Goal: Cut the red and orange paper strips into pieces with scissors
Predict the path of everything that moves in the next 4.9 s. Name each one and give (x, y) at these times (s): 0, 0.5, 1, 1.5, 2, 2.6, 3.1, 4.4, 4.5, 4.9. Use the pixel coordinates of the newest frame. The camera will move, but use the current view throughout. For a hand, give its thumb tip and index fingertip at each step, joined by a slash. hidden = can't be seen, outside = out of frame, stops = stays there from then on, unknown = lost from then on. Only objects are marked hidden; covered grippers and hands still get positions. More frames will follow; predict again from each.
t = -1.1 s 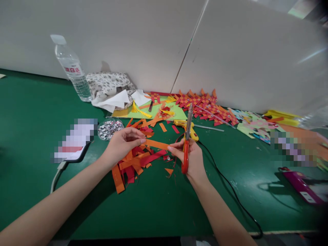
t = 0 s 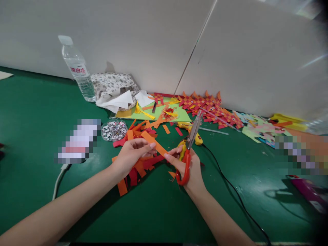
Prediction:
red and yellow handled scissors: (189, 147) (173, 152) (168, 155) (169, 155) (173, 152) (187, 141) (160, 114) (183, 136) (180, 139) (176, 141)
orange paper strip: (154, 143) (154, 143) (154, 147) (154, 147) (153, 144) (145, 151) hidden hidden hidden hidden
long orange paper strip: hidden hidden hidden hidden hidden hidden hidden (167, 147) (166, 145) (162, 156)
left hand: (155, 144)/(152, 148) (155, 144)/(150, 148) (153, 145)/(152, 146) (154, 146)/(149, 148) (154, 144)/(150, 148) (144, 138)/(143, 124) (147, 150)/(154, 139) (160, 149)/(160, 148) (161, 149)/(160, 154) (163, 164)/(158, 164)
right hand: (166, 155)/(178, 153) (163, 159)/(174, 153) (159, 165)/(171, 158) (158, 166)/(170, 159) (161, 159)/(175, 157) (175, 145)/(181, 146) (157, 120)/(162, 120) (171, 142)/(177, 136) (169, 146)/(174, 140) (164, 145)/(170, 142)

